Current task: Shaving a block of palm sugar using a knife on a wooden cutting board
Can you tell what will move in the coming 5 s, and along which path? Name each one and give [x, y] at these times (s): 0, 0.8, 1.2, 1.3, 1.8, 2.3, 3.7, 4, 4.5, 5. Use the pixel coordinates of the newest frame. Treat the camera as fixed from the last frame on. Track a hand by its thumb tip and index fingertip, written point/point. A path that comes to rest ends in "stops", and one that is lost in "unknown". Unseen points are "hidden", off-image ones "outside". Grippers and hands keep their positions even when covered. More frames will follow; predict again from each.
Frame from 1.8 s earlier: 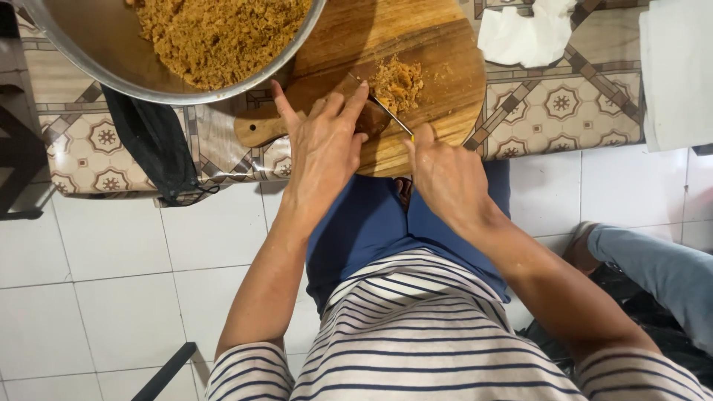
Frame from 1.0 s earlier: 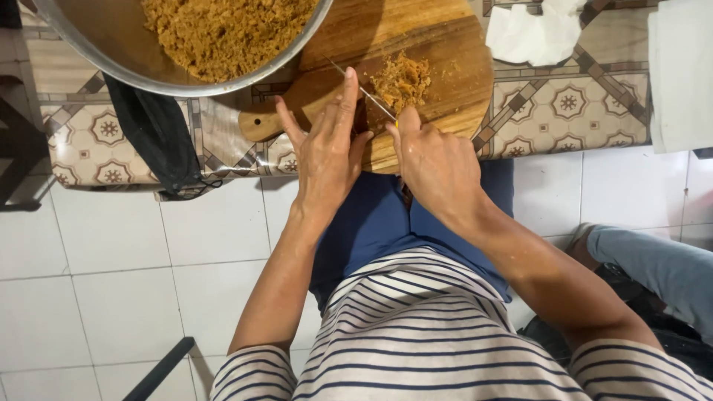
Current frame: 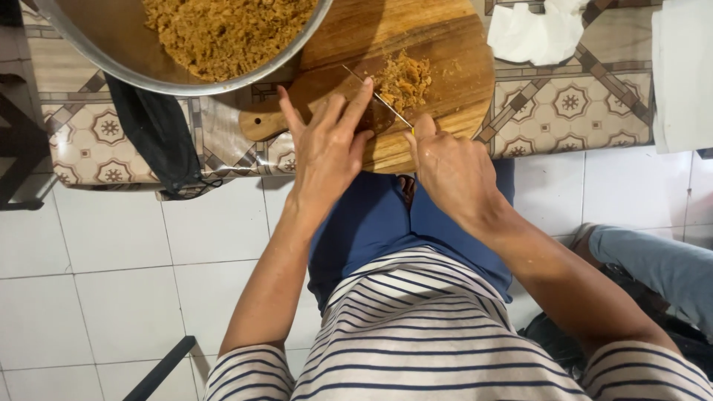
knife with yellow handle: [397, 114] [386, 106] [396, 111] [400, 113] [393, 106] [389, 108] [392, 107] [397, 112] [410, 123] [390, 135]
brown block of palm sugar: [369, 116] [363, 115] [372, 116] [373, 115] [362, 113] [363, 116] [368, 115] [371, 116] [373, 114] [349, 92]
left hand: [368, 133]/[370, 84] [368, 129]/[349, 79] [365, 133]/[368, 81] [369, 132]/[369, 83] [369, 133]/[351, 71] [369, 132]/[352, 73] [366, 130]/[357, 69] [364, 133]/[365, 80] [367, 135]/[365, 90] [356, 116]/[327, 78]
right hand: [405, 140]/[428, 143] [392, 126]/[417, 130] [404, 131]/[423, 135] [408, 136]/[427, 137] [407, 124]/[422, 130] [397, 128]/[417, 133] [398, 127]/[420, 126] [402, 132]/[422, 137] [420, 151]/[440, 152] [400, 159]/[419, 162]

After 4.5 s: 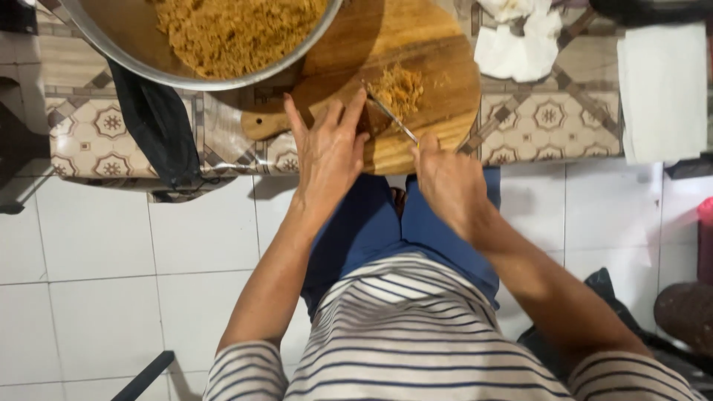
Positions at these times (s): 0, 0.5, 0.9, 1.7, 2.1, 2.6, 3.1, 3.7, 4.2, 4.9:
knife with yellow handle: [403, 128] [384, 138] [401, 118] [446, 94] [442, 91] [430, 140] [428, 143] [301, 9] [296, 7] [379, 63]
brown block of palm sugar: [369, 120] [349, 96] [335, 99] [358, 106] [347, 112] stops
pile of palm sugar shavings: [399, 90] [399, 90] [399, 90] [399, 90] [422, 77] [417, 80] [411, 84] hidden hidden hidden
left hand: [363, 138]/[363, 95] [354, 115]/[330, 77] [348, 118]/[315, 81] [365, 124]/[346, 67] [434, 78]/[405, 36] [410, 97]/[411, 47] [413, 100]/[410, 49] outside [336, 66]/outside [327, 58]/outside
right hand: [413, 154]/[431, 157] [394, 160]/[411, 165] [405, 146]/[424, 149] [462, 125]/[469, 129] [461, 130]/[453, 95] [429, 148]/[417, 115] [430, 155]/[417, 114] [314, 40]/[303, 8] [335, 46]/[320, 15] [414, 106]/[405, 76]

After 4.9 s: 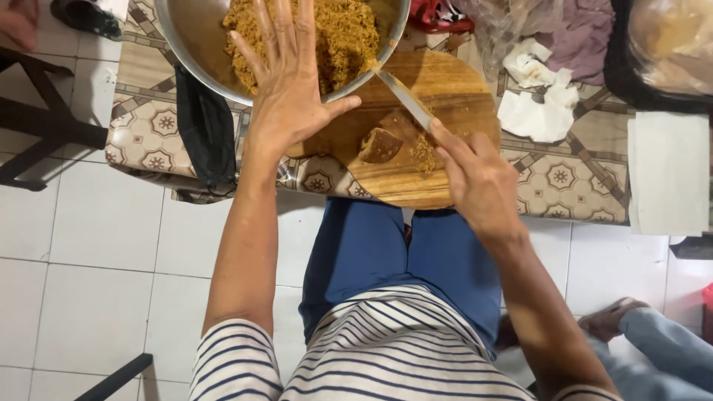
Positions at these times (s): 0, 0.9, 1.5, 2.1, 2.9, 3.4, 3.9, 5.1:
knife with yellow handle: [416, 109] [397, 43] [449, 91] [392, 100] [435, 92] [462, 98] [460, 129] [406, 150]
left hand: [368, 98]/outside [371, 107]/outside [368, 107]/outside [315, 48]/outside [328, 87]/[348, 13] [358, 77]/[380, 34] [524, 100]/[546, 110] [391, 162]/[378, 134]
right hand: [440, 150]/[437, 124] [408, 59]/[408, 86] [461, 113]/[448, 134] [414, 122]/[427, 101] [443, 123]/[457, 110] [469, 122]/[476, 111] [467, 168]/[473, 158] [418, 172]/[432, 171]

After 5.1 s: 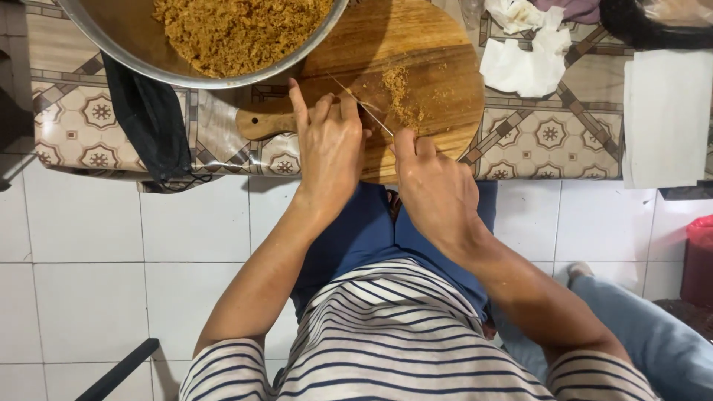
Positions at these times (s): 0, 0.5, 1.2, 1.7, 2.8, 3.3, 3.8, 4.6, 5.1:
knife with yellow handle: [380, 124] [391, 128] [403, 131] [387, 125] [398, 128] [375, 121] [398, 129] [394, 128] [375, 119]
brown block of palm sugar: [358, 114] [370, 122] [369, 122] [366, 121] [372, 119] [359, 122] [374, 121] [371, 124] [355, 127]
left hand: [367, 137]/[348, 106] [366, 135]/[364, 92] [360, 133]/[355, 79] [364, 133]/[358, 87] [365, 134]/[367, 95] [364, 129]/[341, 87] [358, 133]/[369, 90] [357, 131]/[359, 85] [361, 132]/[339, 86]
right hand: [395, 149]/[411, 146] [404, 150]/[422, 152] [417, 154]/[428, 165] [400, 148]/[415, 153] [411, 157]/[424, 160] [391, 142]/[405, 146] [411, 152]/[424, 159] [404, 148]/[418, 156] [383, 144]/[398, 144]

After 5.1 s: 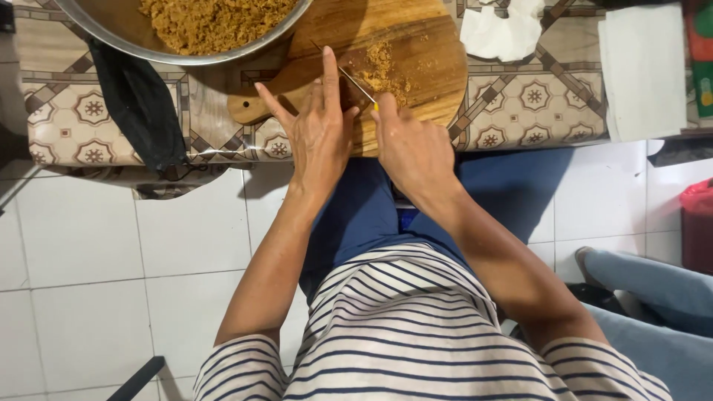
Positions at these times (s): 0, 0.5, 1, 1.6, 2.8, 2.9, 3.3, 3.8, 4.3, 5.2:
knife with yellow handle: [363, 91] [375, 97] [389, 105] [378, 97] [389, 102] [389, 103] [394, 106] [396, 107] [399, 108] [407, 110]
brown block of palm sugar: [344, 95] [355, 94] [360, 89] [362, 95] [370, 96] [371, 96] [358, 87] [359, 89] [362, 88] [365, 78]
left hand: [351, 107]/[325, 55] [345, 107]/[342, 51] [352, 104]/[351, 49] [365, 106]/[350, 55] [360, 112]/[366, 55] [355, 113]/[367, 55] [351, 112]/[376, 57] [351, 114]/[377, 60] [352, 109]/[382, 60] [373, 93]/[350, 70]
right hand: [373, 116]/[388, 115] [385, 118]/[400, 124] [398, 132]/[417, 134] [395, 121]/[410, 121] [419, 125]/[425, 120] [418, 125]/[426, 121] [409, 131]/[424, 130] [412, 133]/[424, 130] [409, 132]/[427, 130] [418, 134]/[431, 135]

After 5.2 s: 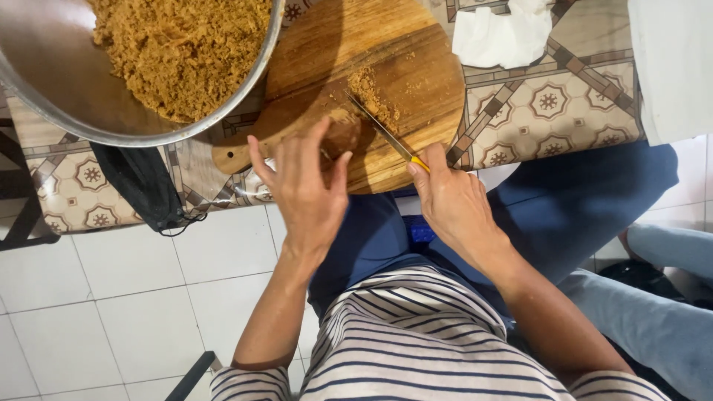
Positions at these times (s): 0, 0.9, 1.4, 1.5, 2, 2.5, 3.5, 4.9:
knife with yellow handle: [398, 144] [349, 167] [357, 158] [349, 171] [367, 177] [360, 164] [390, 135] [453, 102]
brown block of palm sugar: [341, 131] [294, 114] [303, 105] [306, 104] [317, 103] [315, 101] [349, 150] hidden
left hand: [350, 148]/[324, 122] [311, 138]/[265, 102] [321, 129]/[272, 90] [323, 127]/[277, 86] [332, 125]/[289, 87] [336, 127]/[290, 86] [353, 173]/[349, 133] [385, 134]/[363, 66]
right hand: [411, 170]/[427, 167] [363, 192]/[379, 182] [370, 177]/[385, 161] [364, 192]/[379, 189] [379, 199]/[395, 191] [371, 184]/[380, 183] [410, 154]/[427, 154] [471, 129]/[461, 105]

